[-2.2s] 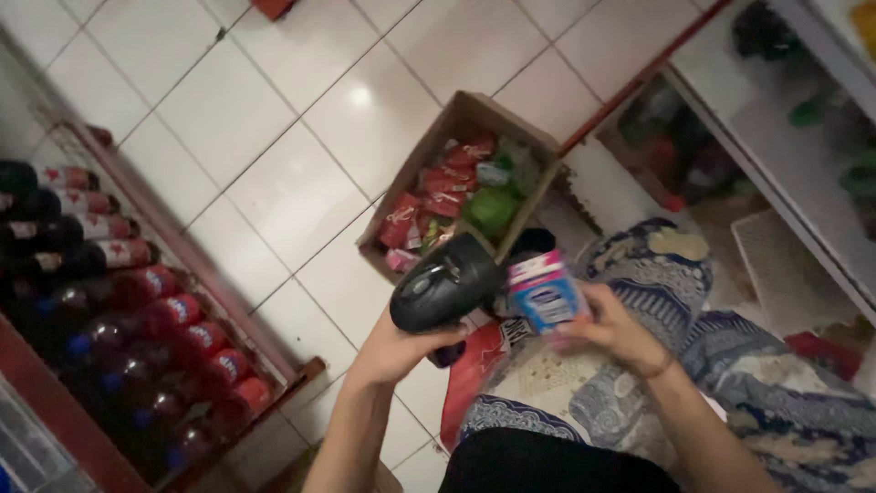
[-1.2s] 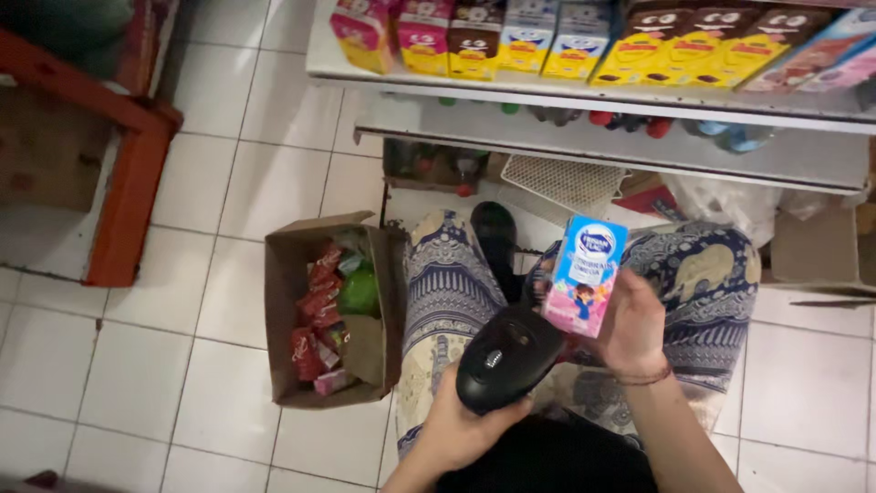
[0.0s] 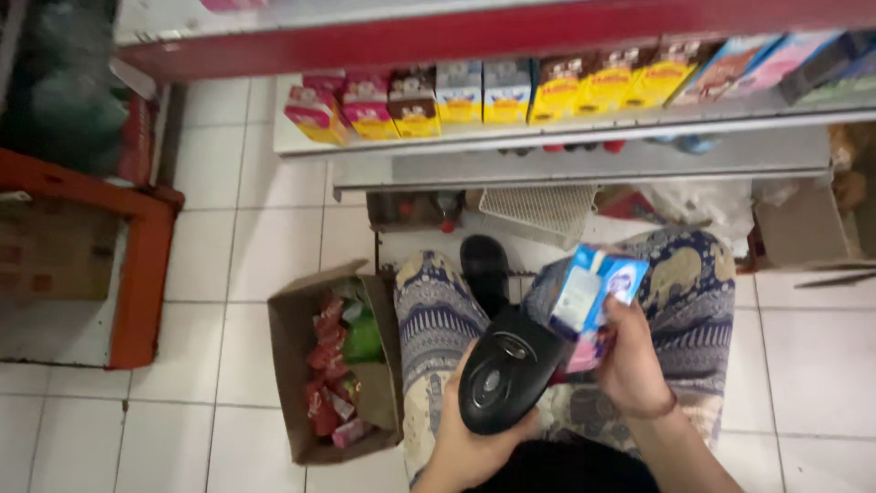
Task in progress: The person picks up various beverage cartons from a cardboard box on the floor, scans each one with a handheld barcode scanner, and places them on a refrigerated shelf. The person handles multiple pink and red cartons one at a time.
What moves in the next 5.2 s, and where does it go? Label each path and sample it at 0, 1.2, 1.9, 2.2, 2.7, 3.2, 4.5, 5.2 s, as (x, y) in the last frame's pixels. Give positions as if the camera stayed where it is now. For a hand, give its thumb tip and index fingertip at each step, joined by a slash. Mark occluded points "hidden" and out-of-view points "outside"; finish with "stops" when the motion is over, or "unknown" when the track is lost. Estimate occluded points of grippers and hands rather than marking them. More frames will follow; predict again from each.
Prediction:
black handheld barcode scanner: (509, 370) (307, 100) (280, 113) (274, 106) (278, 196) (331, 373) (342, 358) (357, 366)
blue and pink Frisian Flag milk carton: (597, 304) (347, 3) outside outside outside hidden hidden hidden
pink Clevo carton: (350, 433) (350, 433) (350, 433) (350, 433) (350, 433) (350, 433) (350, 433) (351, 403)
left hand: (537, 415)/(509, 339) (361, 144)/(294, 40) (333, 145)/(301, 107) (325, 139)/(276, 78) (321, 226)/(304, 195) (354, 374)/(342, 375) (355, 359)/(345, 362) (379, 384)/(378, 384)
right hand: (608, 294)/(589, 274) (364, 47)/outside (339, 13)/outside (309, 34)/outside (322, 39)/outside (310, 246)/(299, 196) (367, 362)/(353, 353) (374, 366)/(362, 355)

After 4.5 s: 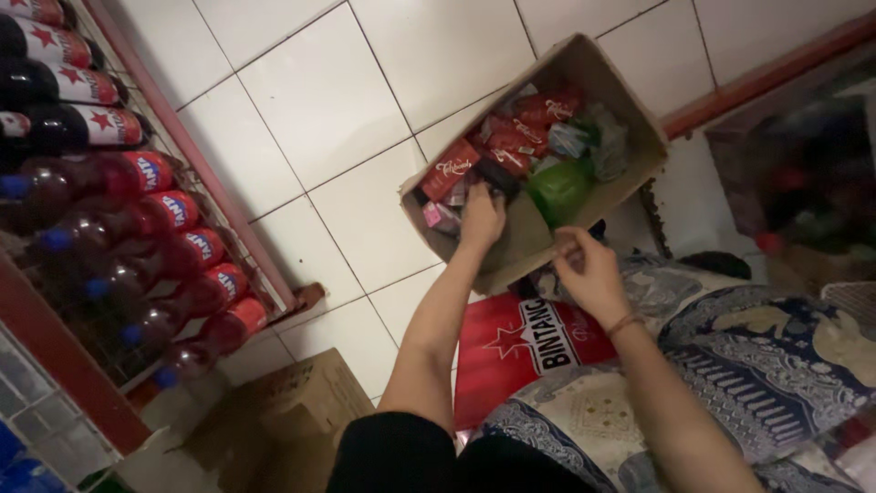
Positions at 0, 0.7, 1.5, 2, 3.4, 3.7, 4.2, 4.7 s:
black handheld barcode scanner: (495, 178) (495, 215) stops
pink Clevo carton: (439, 218) (446, 213) (554, 258) (600, 249) outside outside outside outside
flat olive-brown cloth: (519, 238) (519, 238) (519, 238) (526, 222) outside outside outside outside
left hand: (499, 194)/(487, 181) (466, 222)/(462, 218) (539, 245)/(538, 232) (535, 252)/(538, 235) outside (823, 481)/(834, 431) outside outside
right hand: (556, 254)/(557, 227) (554, 263)/(554, 236) (539, 286)/(547, 252) (578, 257)/(587, 247) outside outside outside outside

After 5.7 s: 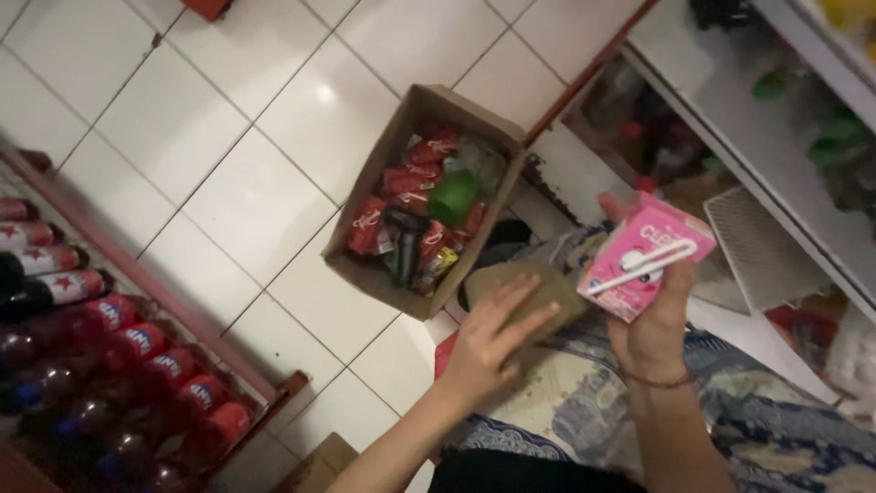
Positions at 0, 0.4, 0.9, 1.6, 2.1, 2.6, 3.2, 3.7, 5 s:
pink Clevo carton: (643, 257) (553, 186) (576, 225) (559, 198) (560, 236) (690, 314) (784, 395) (679, 356) (496, 247)
flat olive-brown cloth: (527, 294) (442, 267) (437, 266) (431, 265) (431, 265) (431, 265) hidden hidden hidden
crumpled grey-green rag: (479, 160) (479, 160) (487, 160) (517, 189) (528, 194) (566, 298) (664, 400) (680, 329) (460, 245)
left hand: (516, 349)/(549, 308) (474, 253)/(465, 223) (496, 164)/(474, 146) (516, 231)/(516, 167) (546, 230)/(546, 206) (551, 332)/(582, 308) (647, 421)/(707, 406) (718, 405)/(733, 313) (430, 259)/(401, 246)
right hand: (685, 253)/(643, 205) (592, 174)/(553, 156) (594, 208)/(576, 194) (558, 203)/(565, 172) (595, 218)/(564, 180) (757, 330)/(699, 266) (793, 410)/(819, 378) (708, 352)/(682, 322) (500, 252)/(507, 217)

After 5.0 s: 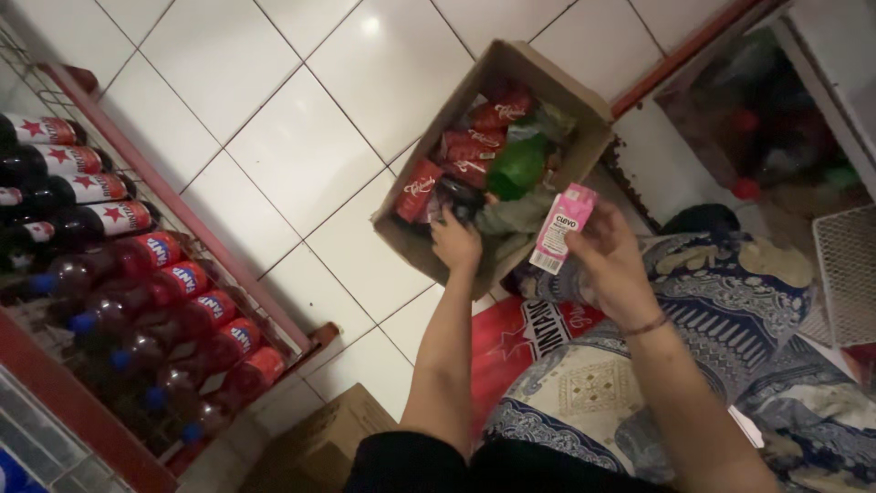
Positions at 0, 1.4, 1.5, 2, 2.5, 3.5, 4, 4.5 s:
black handheld barcode scanner: (457, 200) (581, 318) (593, 306) (808, 311) outside hidden hidden hidden
pink Clevo carton: (563, 229) (780, 313) (811, 332) outside hidden hidden hidden hidden
left hand: (470, 222)/(441, 205) (574, 389)/(581, 342) (583, 374)/(596, 330) outside outside unknown
right hand: (568, 236)/(582, 197) (790, 329)/(794, 272) (813, 342)/(814, 283) outside unknown

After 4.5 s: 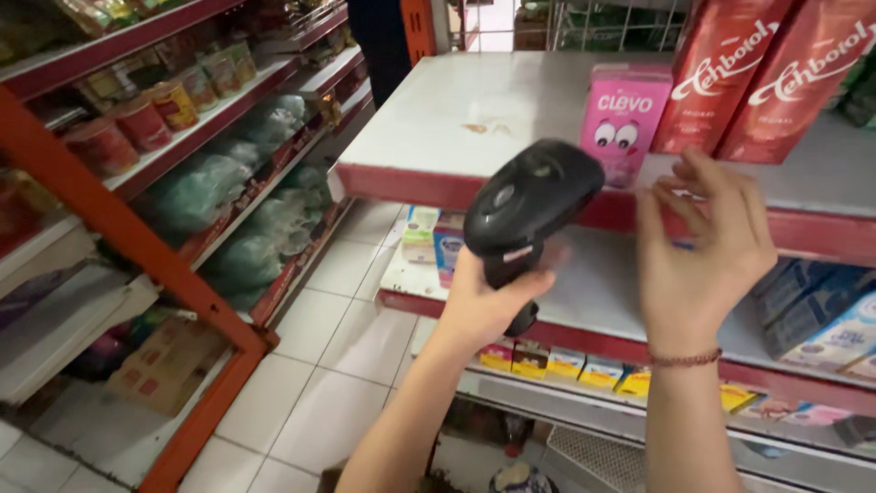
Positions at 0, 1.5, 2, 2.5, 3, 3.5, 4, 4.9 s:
black handheld barcode scanner: (531, 199) outside outside outside outside outside outside outside
left hand: (551, 278)/(544, 234) outside outside outside outside outside outside outside
right hand: (650, 191)/(683, 151) outside/(417, 481) outside/(402, 491) outside/(405, 490) outside outside outside outside

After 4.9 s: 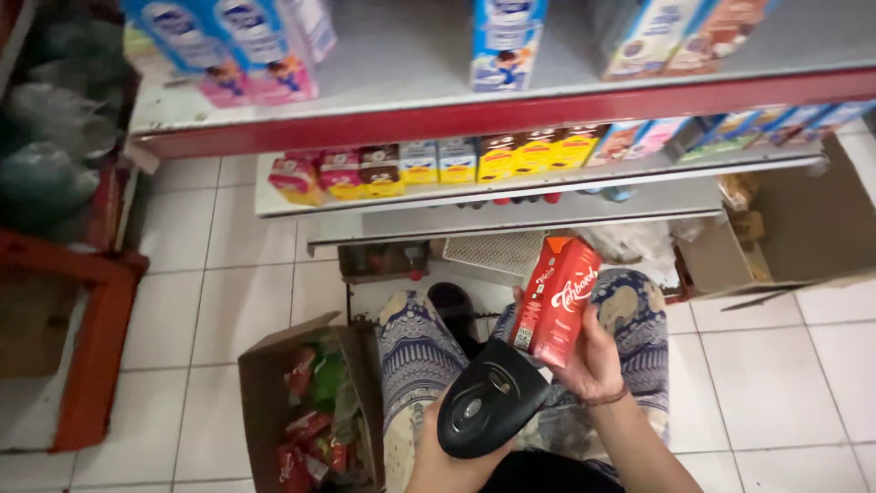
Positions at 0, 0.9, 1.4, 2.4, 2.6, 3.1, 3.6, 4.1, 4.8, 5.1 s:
black handheld barcode scanner: (493, 400) (613, 422) (615, 419) (536, 346) (534, 292) outside outside outside outside (340, 137)
red Tehbotol carton: (556, 300) (667, 316) (638, 326) (589, 249) (582, 180) outside outside outside outside outside
left hand: (512, 436)/(485, 375) (604, 463)/(606, 399) (569, 450)/(584, 379) (535, 310)/(526, 260) (541, 348)/(510, 222) (461, 66)/outside (436, 59)/outside (438, 49)/outside (437, 58)/outside (360, 184)/(292, 102)
right hand: (598, 306)/(546, 281) (657, 320)/(694, 273) (635, 357)/(633, 299) (576, 339)/(624, 245) (577, 242)/(601, 177) outside outside outside outside (377, 1)/outside

